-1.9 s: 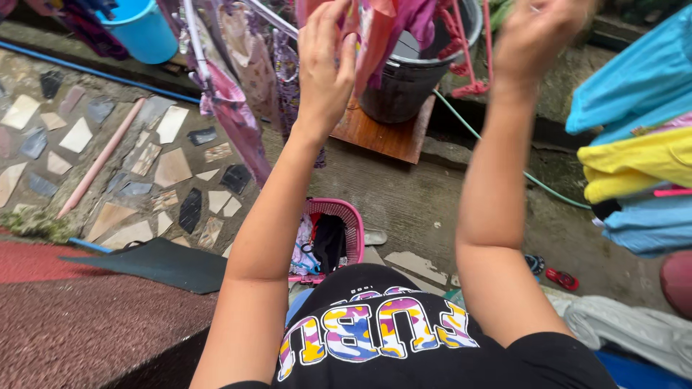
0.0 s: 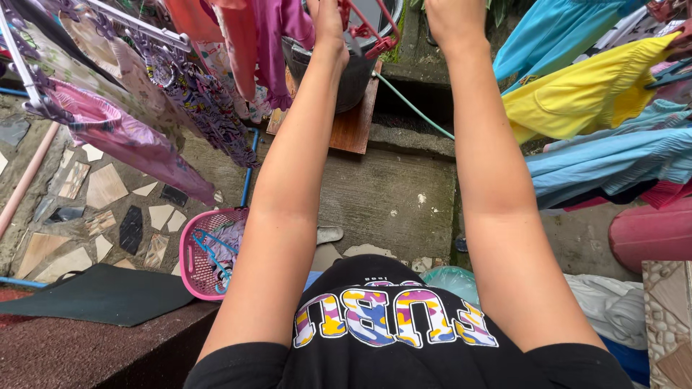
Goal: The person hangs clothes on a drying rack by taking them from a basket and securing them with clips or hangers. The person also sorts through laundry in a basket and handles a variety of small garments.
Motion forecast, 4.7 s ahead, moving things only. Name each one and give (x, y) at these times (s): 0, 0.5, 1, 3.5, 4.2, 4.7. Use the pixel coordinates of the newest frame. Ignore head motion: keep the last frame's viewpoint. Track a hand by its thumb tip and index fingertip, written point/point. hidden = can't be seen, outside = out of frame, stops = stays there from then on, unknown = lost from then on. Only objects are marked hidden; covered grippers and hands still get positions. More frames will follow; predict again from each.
pink clip hanger: (368, 27) (451, 33) (470, 54) (330, 43) (358, 77) (351, 70)
light blue hanger: hidden (468, 13) (495, 39) hidden hidden hidden
left hand: outside outside/(428, 8) (454, 17)/(454, 18) (351, 32)/(344, 43) (341, 68)/(359, 63) (353, 80)/(353, 84)

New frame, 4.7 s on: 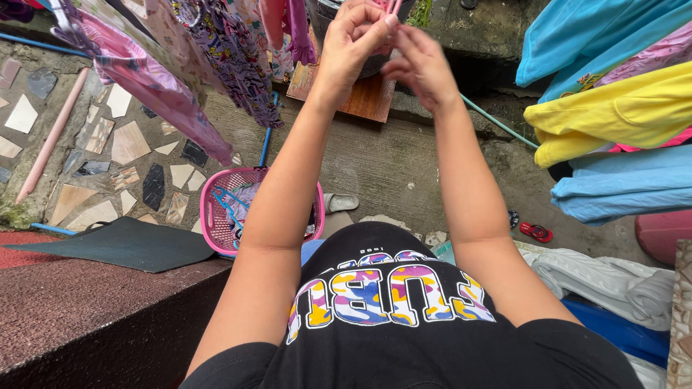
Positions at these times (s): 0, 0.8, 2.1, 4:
left hand: (389, 22)/(388, 28) (385, 20)/(375, 13) (384, 29)/(383, 15) outside
right hand: (398, 42)/(388, 40) (402, 62)/(398, 67) (430, 23)/(433, 29) outside

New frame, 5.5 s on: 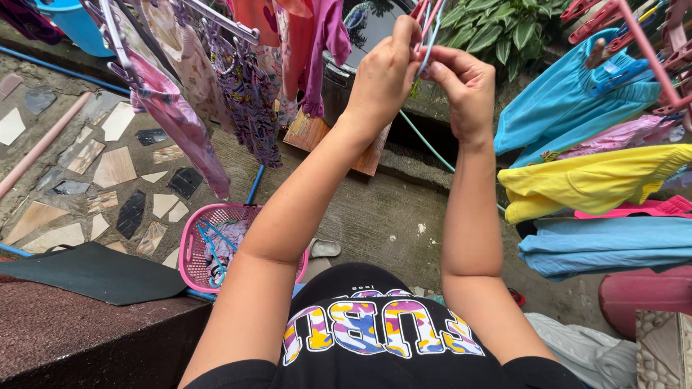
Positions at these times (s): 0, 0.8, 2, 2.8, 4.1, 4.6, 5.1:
pink clip hanger: (423, 22) (421, 49) (422, 50) (432, 14) (415, 80) (419, 83) (425, 78)
light blue hanger: (431, 35) (441, 51) (430, 56) (441, 32) (444, 51) (455, 48) (453, 51)
left hand: (418, 61)/(410, 37) (427, 58)/(430, 51) (420, 58)/(422, 53) (429, 64)/(420, 29) (431, 56)/(434, 43) (441, 58)/(445, 45) (430, 59)/(429, 51)
right hand: (433, 62)/(427, 52) (439, 55)/(456, 39) (428, 57)/(434, 49) (442, 62)/(443, 52) (431, 66)/(457, 71) (445, 59)/(470, 76) (451, 67)/(476, 81)

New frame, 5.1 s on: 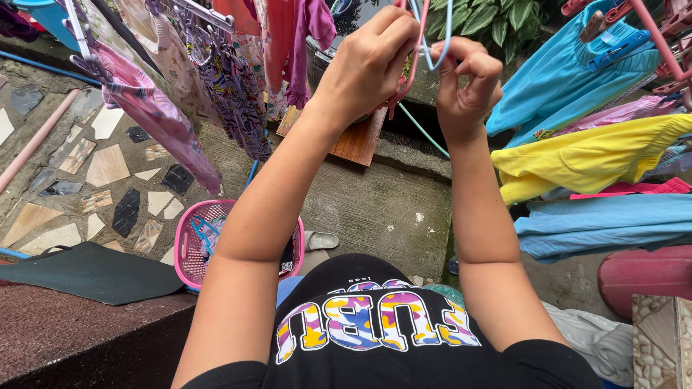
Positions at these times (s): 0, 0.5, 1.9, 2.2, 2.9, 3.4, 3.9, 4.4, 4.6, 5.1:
pink clip hanger: (409, 65) (401, 72) (412, 20) (409, 21) (392, 62) (395, 69) (392, 64) (395, 78) (398, 80) (398, 67)
light blue hanger: (438, 35) (428, 40) (421, 34) (419, 33) (414, 38) (422, 43) (419, 45) (433, 46) (439, 49) (422, 47)
left hand: (413, 44)/(412, 35) (412, 54)/(409, 51) (411, 45)/(416, 4) (409, 44)/(406, 5) (407, 39)/(397, 22) (409, 45)/(394, 34) (412, 49)/(406, 34) (420, 45)/(422, 39) (423, 43)/(420, 40) (395, 50)/(393, 40)
right hand: (437, 52)/(463, 66) (431, 54)/(429, 46) (426, 41)/(421, 34) (433, 52)/(421, 39) (418, 42)/(418, 43) (415, 55)/(419, 47) (417, 48)/(434, 43) (427, 52)/(451, 62) (426, 54)/(458, 52) (428, 56)/(449, 48)

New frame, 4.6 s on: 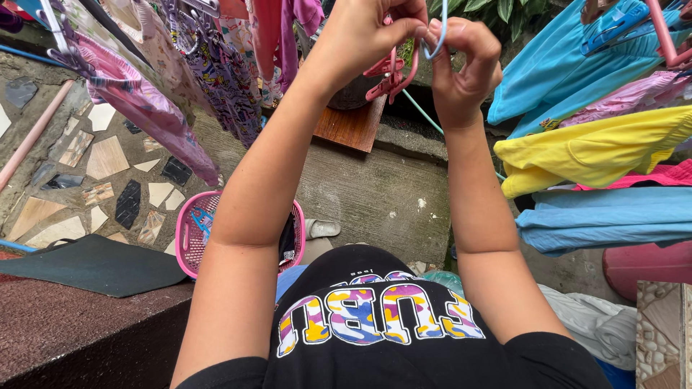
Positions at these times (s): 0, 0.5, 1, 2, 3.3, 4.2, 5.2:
pink clip hanger: (394, 65) (394, 50) hidden hidden hidden hidden (403, 165)
light blue hanger: (437, 30) (419, 27) hidden hidden hidden hidden hidden
black plastic hanger: hidden hidden hidden (279, 257) (244, 241) (203, 245) (119, 199)
small red printed shirt: hidden hidden hidden (260, 215) (267, 224) (231, 229) (270, 198)
left hand: (419, 23)/(416, 20) (390, 31)/(388, 21) (282, 147)/(284, 148) (239, 269)/(240, 266) (260, 250)/(257, 244) (225, 261)/(234, 250) (157, 206)/(189, 200)
right hand: (423, 36)/(457, 32) (426, 37)/(448, 28) (353, 122)/(360, 113) (274, 267)/(275, 235) (268, 222)/(272, 212) (271, 228)/(274, 220) (299, 140)/(292, 121)

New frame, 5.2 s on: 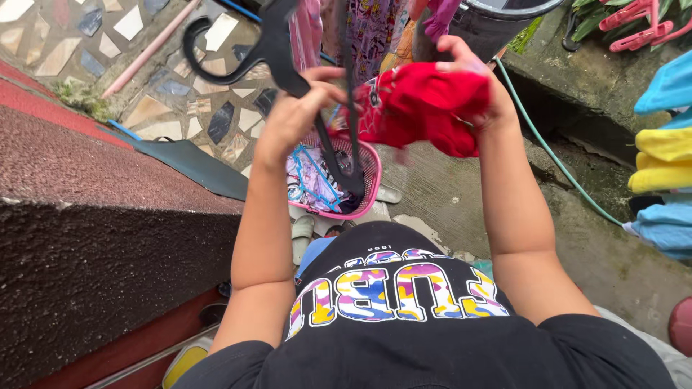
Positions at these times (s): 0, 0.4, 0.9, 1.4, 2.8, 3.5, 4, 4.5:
black plastic hanger: (297, 76) (349, 66) (387, 56) (451, 27) (476, 72) (463, 93) (445, 124) (429, 86)
small red printed shirt: (416, 106) (397, 118) (364, 112) (374, 129) (394, 126) (398, 139) (355, 93) (396, 143)
left hand: (324, 89)/(343, 95) (379, 86)/(395, 85) (388, 80)/(393, 66) (381, 99)/(382, 73) (400, 100)/(399, 99) (378, 84)/(383, 79) (349, 83)/(372, 58) (419, 100)/(420, 83)
right hand: (443, 68)/(442, 50) (453, 57)/(418, 47) (420, 102)/(426, 64) (448, 87)/(445, 75) (429, 102)/(431, 104) (422, 131)/(432, 133) (507, 180)/(484, 170) (463, 107)/(464, 92)

